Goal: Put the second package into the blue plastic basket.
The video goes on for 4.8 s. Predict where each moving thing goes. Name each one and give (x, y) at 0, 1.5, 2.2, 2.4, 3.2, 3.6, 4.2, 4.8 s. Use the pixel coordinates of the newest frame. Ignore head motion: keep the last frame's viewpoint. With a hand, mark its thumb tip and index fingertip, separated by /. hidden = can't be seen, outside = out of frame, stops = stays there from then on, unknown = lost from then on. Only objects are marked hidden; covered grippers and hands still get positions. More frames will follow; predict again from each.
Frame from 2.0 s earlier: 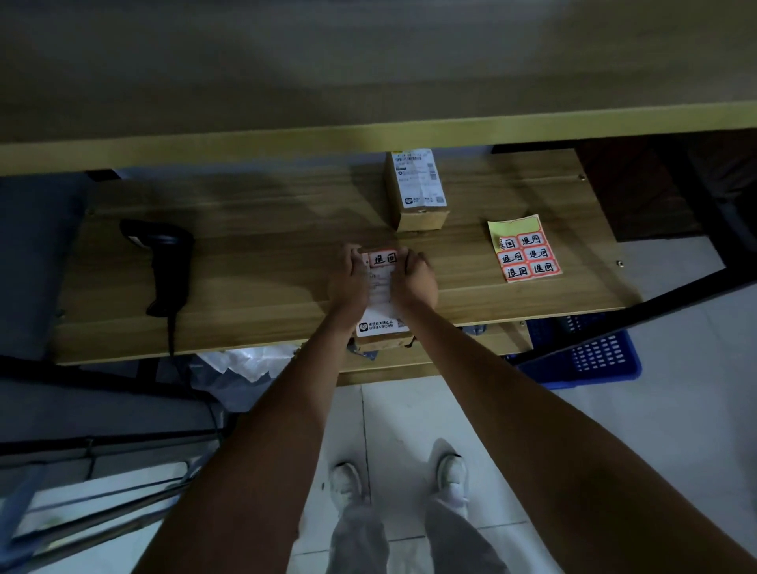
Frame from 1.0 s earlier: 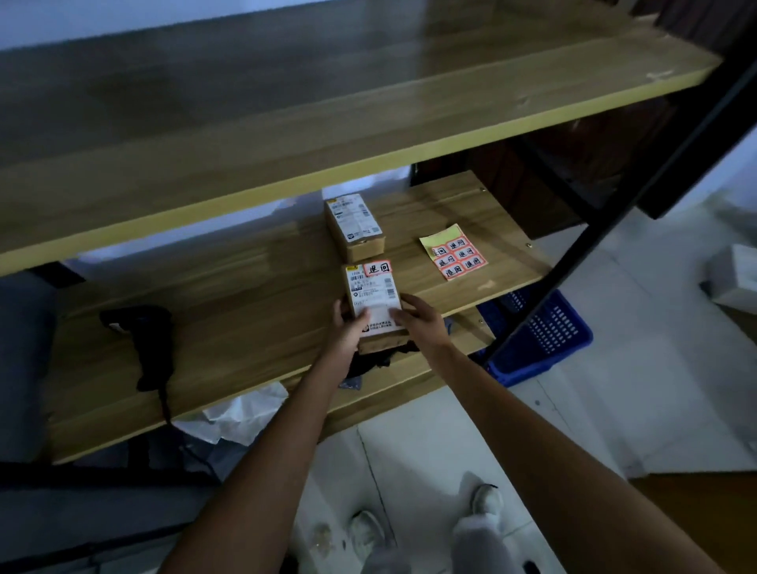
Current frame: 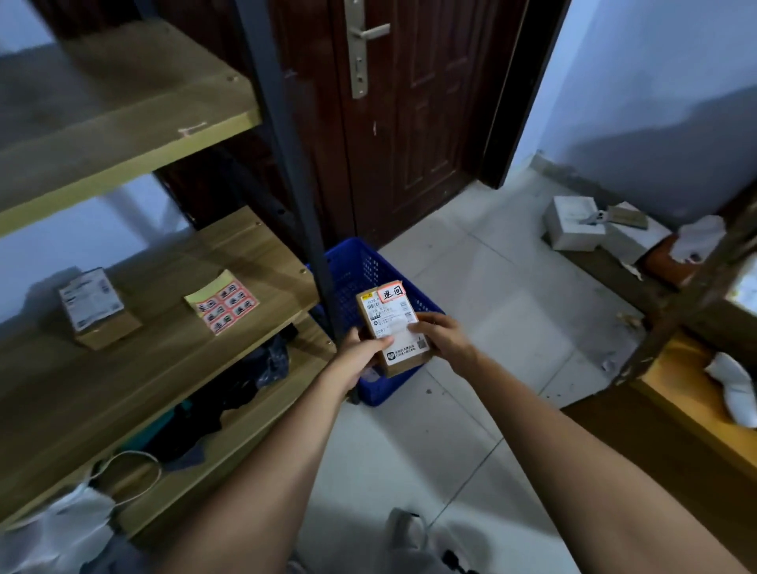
small cardboard package with shipping label: (394, 327) (378, 238) (390, 298) (388, 314) (388, 344) (389, 354) stops
left hand: (392, 341)/(378, 328) (375, 271)/(366, 271) (383, 314)/(379, 318) (381, 331)/(378, 331) (379, 349)/(381, 349) (380, 357)/(380, 359) (381, 361)/(377, 369) (368, 343)/(368, 346)
right hand: (409, 327)/(411, 318) (388, 260)/(387, 258) (392, 310)/(394, 305) (391, 322)/(394, 316) (392, 347)/(389, 341) (390, 356)/(390, 353) (390, 362)/(392, 363) (385, 333)/(386, 329)

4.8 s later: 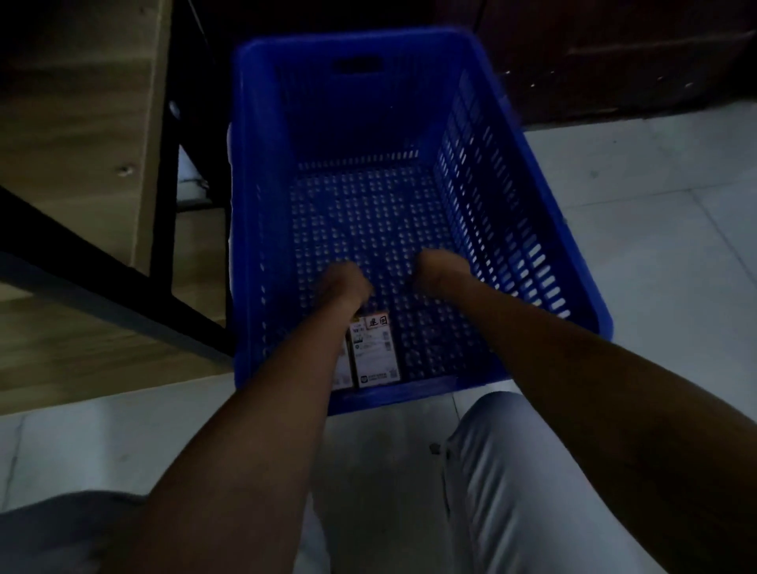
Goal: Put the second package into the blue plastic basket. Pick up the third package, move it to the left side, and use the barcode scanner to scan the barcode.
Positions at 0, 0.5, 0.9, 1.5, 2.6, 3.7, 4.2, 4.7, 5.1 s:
left hand: (358, 282)/(354, 289) (379, 76)/(370, 100) unknown
right hand: (410, 282)/(418, 276) (534, 120)/(523, 144) unknown

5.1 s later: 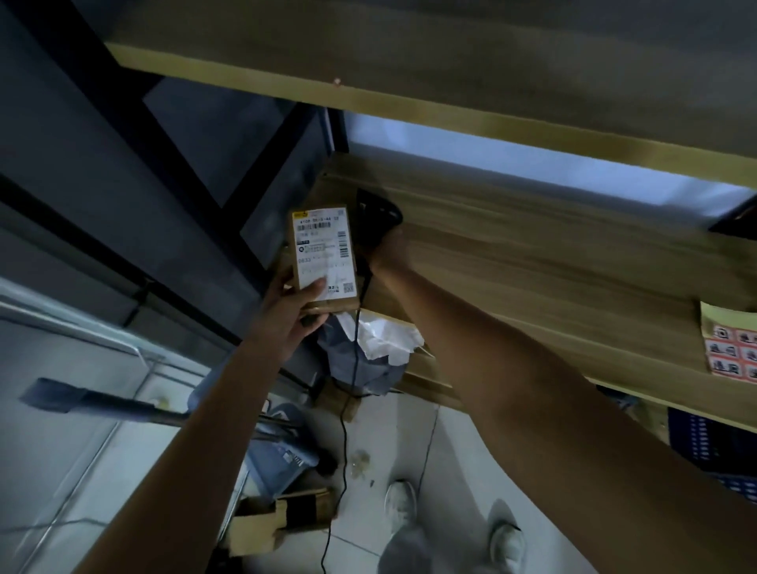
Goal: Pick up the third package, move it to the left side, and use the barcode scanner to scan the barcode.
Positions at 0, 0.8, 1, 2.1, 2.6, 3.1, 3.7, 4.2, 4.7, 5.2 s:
small cardboard package with shipping label: (324, 257) (450, 268) (505, 295) (538, 296) (537, 297) (539, 297) (475, 265) (358, 249) (316, 253) (337, 250)
black handheld barcode scanner: (375, 225) (553, 289) (594, 311) (592, 328) (592, 331) (594, 331) (522, 270) (438, 223) (388, 232) (388, 234)
left hand: (326, 286)/(314, 268) (449, 296)/(429, 274) (505, 327)/(481, 301) (532, 332)/(514, 307) (532, 333)/(513, 308) (533, 332)/(517, 313) (484, 305)/(467, 286) (365, 270)/(347, 260) (324, 276)/(306, 264) (342, 275)/(325, 264)
right hand: (370, 240)/(374, 238) (522, 307)/(527, 304) (567, 334)/(579, 321) (561, 346)/(582, 349) (562, 348)/(579, 349) (563, 350)/(580, 347) (502, 286)/(511, 269) (432, 238)/(432, 231) (385, 243)/(387, 240) (391, 245)/(400, 239)

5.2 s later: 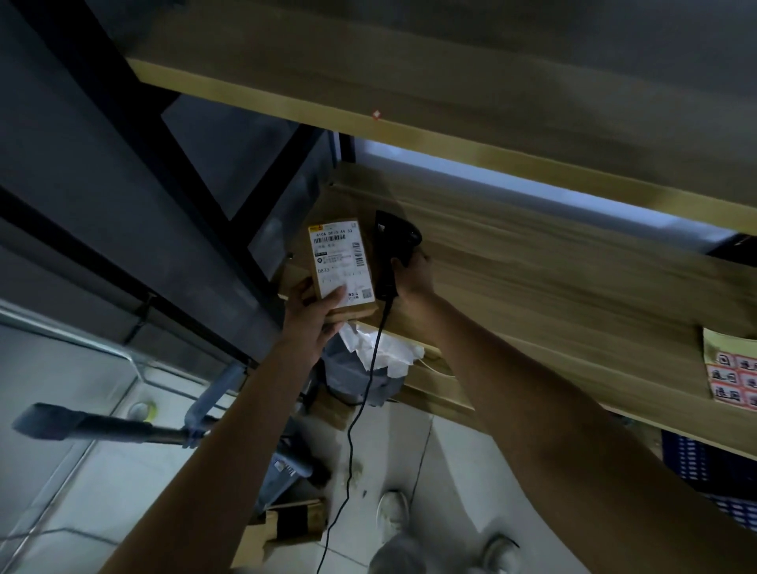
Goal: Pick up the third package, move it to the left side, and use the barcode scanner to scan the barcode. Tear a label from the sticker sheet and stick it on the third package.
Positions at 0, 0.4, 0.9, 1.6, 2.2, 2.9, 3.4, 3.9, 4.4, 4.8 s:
small cardboard package with shipping label: (342, 266) (410, 256) (588, 292) (616, 326) (618, 334) stops
yellow sheet of red-bordered stickers: (732, 368) (732, 368) (732, 368) (732, 368) (723, 367) (708, 382) outside outside outside (739, 361)
red-bordered sticker label: (724, 360) (724, 360) (724, 360) (724, 360) (721, 357) (700, 367) (736, 366) outside (740, 360) (720, 369)
left hand: (347, 292)/(328, 279) (412, 282)/(388, 264) (587, 317)/(562, 297) (616, 355)/(597, 336) (745, 359)/(717, 338) (729, 378)/(722, 373) outside/(736, 358) outside (754, 361)/(754, 361) (730, 369)/(734, 367)
right hand: (395, 260)/(403, 253) (442, 253)/(436, 254) (599, 303)/(596, 294) (613, 333)/(615, 319) (754, 362)/outside (742, 401)/(750, 381) outside outside outside (744, 356)/(750, 352)

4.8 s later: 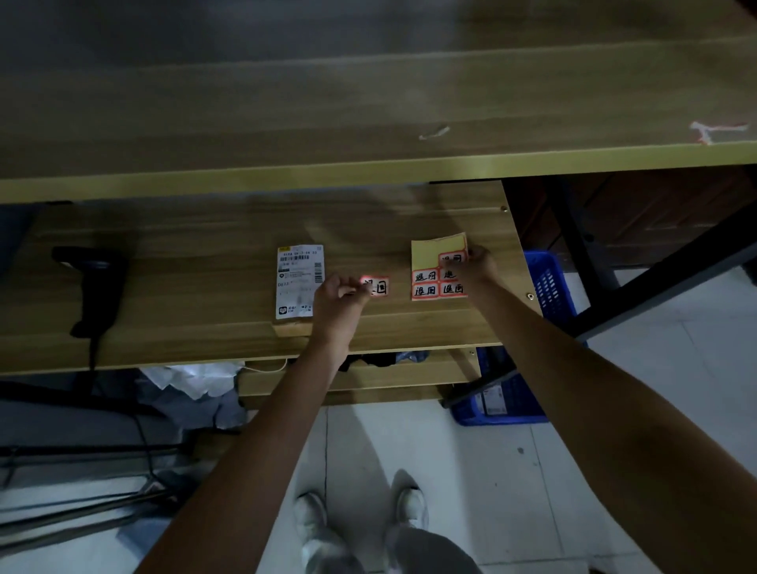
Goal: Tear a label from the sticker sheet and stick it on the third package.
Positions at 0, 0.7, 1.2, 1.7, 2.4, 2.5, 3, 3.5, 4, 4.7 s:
small cardboard package with shipping label: (299, 285) (299, 285) (299, 285) (299, 285) (299, 285) (299, 285) (299, 285) (299, 285) (297, 318) (299, 322)
red-bordered sticker label: (375, 286) (356, 279) (312, 275) (307, 249) (309, 248) (310, 248) (309, 249) (309, 251) (301, 277) (304, 280)
left hand: (370, 285)/(365, 283) (350, 274)/(348, 274) (304, 270)/(302, 273) (292, 246)/(297, 264) (298, 241)/(298, 258) (297, 242)/(297, 259) (295, 243)/(292, 255) (295, 251)/(288, 243) (289, 270)/(284, 276) (288, 274)/(284, 278)
right hand: (436, 263)/(449, 257) (388, 256)/(396, 282) (332, 277)/(330, 286) (325, 242)/(328, 242) (324, 243)/(326, 244) (324, 243)/(327, 244) (321, 241)/(327, 242) (320, 243)/(332, 245) (301, 276)/(311, 284) (296, 271)/(320, 281)

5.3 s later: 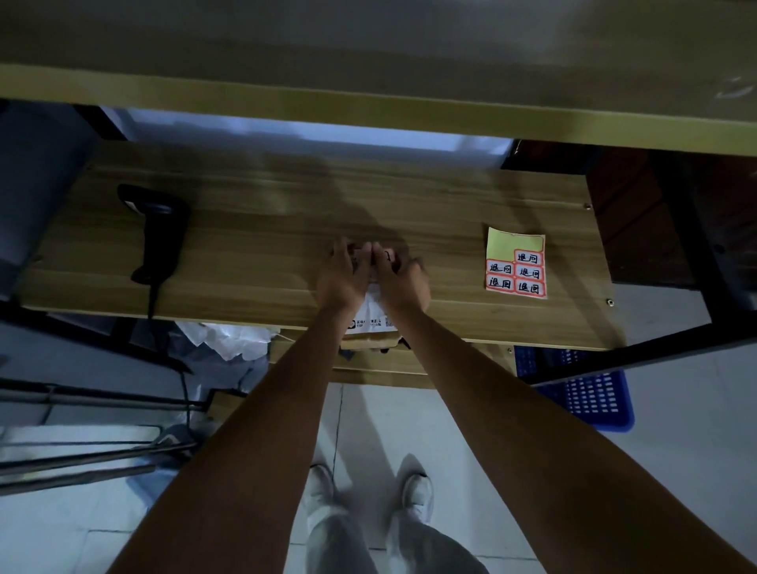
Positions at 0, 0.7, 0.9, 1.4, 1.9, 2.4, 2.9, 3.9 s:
left hand: (362, 244)/(352, 249) (364, 243)/(351, 246) (364, 246)/(351, 246) (361, 245)/(351, 250) (352, 245)/(349, 248) (349, 244)/(349, 248) (347, 243)/(350, 254) (363, 246)/(351, 247)
right hand: (381, 246)/(389, 257) (377, 248)/(389, 255) (388, 247)/(388, 262) (380, 246)/(390, 259) (392, 244)/(389, 265) (397, 244)/(392, 261) (386, 245)/(389, 261) (383, 243)/(381, 269)

